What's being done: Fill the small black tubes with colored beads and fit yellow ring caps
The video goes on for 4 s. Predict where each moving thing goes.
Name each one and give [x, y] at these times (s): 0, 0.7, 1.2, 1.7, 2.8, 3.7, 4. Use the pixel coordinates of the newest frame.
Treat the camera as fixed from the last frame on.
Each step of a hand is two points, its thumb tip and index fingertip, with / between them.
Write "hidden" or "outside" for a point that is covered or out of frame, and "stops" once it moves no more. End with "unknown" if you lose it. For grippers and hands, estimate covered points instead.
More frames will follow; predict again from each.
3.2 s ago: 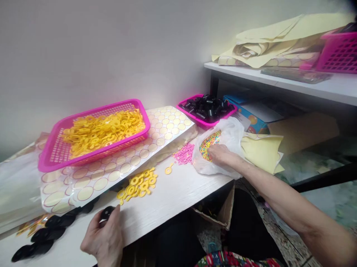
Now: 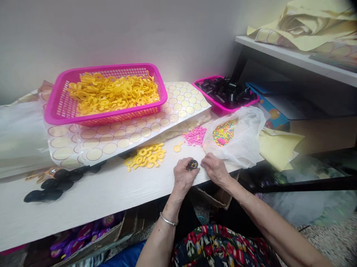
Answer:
yellow ring cap: [177, 148] [177, 148] [177, 148] [177, 148] [177, 148] [176, 148] [198, 141]
right hand: [203, 163]/[203, 168] [202, 159]/[201, 159] [203, 160]/[202, 163] [202, 159]/[199, 159] [197, 165]/[192, 167] [177, 150]/[177, 147] [197, 140]/[195, 142]

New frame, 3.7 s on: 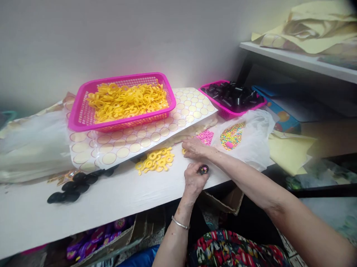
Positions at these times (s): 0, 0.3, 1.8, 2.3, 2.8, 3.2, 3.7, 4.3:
yellow ring cap: [184, 151] [207, 145] [206, 168] [206, 167] [208, 167] [205, 169] [206, 170] [207, 168]
left hand: [206, 173]/[206, 166] [207, 173]/[205, 165] [199, 166]/[200, 165] [205, 164]/[205, 166] stops
right hand: [185, 154]/[185, 151] [206, 143]/[204, 146] [204, 171]/[206, 171] [203, 171]/[205, 171] [208, 170]/[206, 163] [206, 175]/[204, 164] [207, 177]/[204, 164] [204, 172]/[202, 171]

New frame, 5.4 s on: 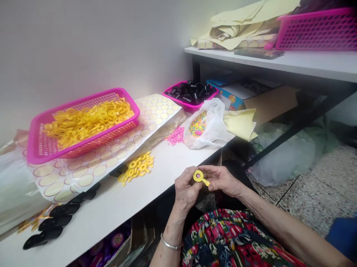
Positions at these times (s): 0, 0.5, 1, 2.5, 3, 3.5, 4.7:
yellow ring cap: [199, 177] [214, 193] [217, 186] hidden hidden hidden hidden
small black tube: hidden hidden hidden hidden [76, 204] hidden [187, 138]
left hand: [200, 182]/[200, 171] [217, 195]/[218, 186] [217, 189]/[220, 183] [127, 178]/[127, 176] [94, 194]/[87, 200] unknown
right hand: [210, 190]/[200, 169] [214, 203]/[205, 181] [221, 193]/[209, 177] [208, 180]/[203, 176] [204, 175]/[201, 177] [196, 133]/[195, 134] [196, 132]/[193, 133]

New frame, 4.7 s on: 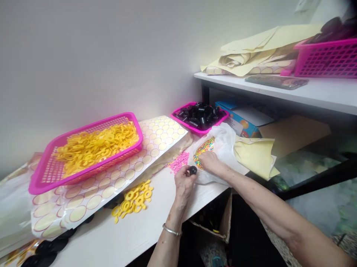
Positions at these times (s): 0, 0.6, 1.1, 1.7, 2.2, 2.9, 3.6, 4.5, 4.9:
small black tube: [192, 171] [195, 167] [195, 168] [191, 172] [191, 178] [180, 199] [177, 206] stops
left hand: [194, 176]/[194, 170] [198, 170]/[200, 165] [198, 172]/[200, 166] [194, 176]/[195, 171] [197, 181]/[196, 175] [183, 205]/[184, 197] [180, 211]/[181, 203] [177, 210]/[179, 202] [177, 210]/[179, 201]
right hand: [203, 162]/[200, 163] [200, 162]/[197, 161] [201, 161]/[198, 163] [199, 166]/[199, 167] [193, 174]/[193, 177] [184, 176]/[185, 177] [180, 175]/[180, 174] [183, 194]/[182, 195] [181, 191]/[182, 194]

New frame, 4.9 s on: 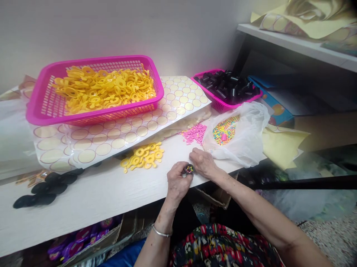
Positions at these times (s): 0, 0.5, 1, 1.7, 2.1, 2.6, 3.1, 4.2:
yellow ring cap: hidden hidden hidden hidden hidden hidden [163, 171] [196, 176]
left hand: [188, 174]/[191, 166] [189, 174]/[192, 166] [190, 173]/[193, 168] [190, 174]/[193, 169] [190, 173]/[192, 165] [159, 165]/[155, 166] [163, 178]/[162, 174] [190, 172]/[191, 173]
right hand: [194, 158]/[193, 161] [198, 158]/[197, 161] [196, 163]/[195, 167] [192, 168]/[190, 173] [204, 165]/[204, 168] [206, 168]/[205, 171] [210, 175]/[207, 175] [196, 181]/[193, 176]

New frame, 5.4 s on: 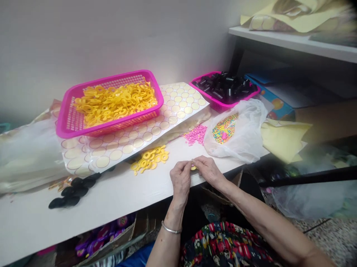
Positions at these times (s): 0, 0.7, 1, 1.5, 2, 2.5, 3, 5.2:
yellow ring cap: [194, 168] [193, 168] [191, 166] [223, 185] [248, 207] [254, 211] [239, 219] hidden
left hand: [191, 163]/[192, 163] [191, 160]/[192, 162] [199, 171]/[194, 162] [226, 192]/[225, 181] [252, 214]/[256, 202] [250, 215]/[257, 208] [237, 224]/[240, 218] unknown
right hand: [194, 160]/[192, 166] [193, 159]/[193, 167] [192, 160]/[194, 166] [240, 204]/[222, 179] [254, 223]/[239, 193] [257, 224]/[243, 199] [239, 237]/[227, 218] [223, 210]/[216, 204]

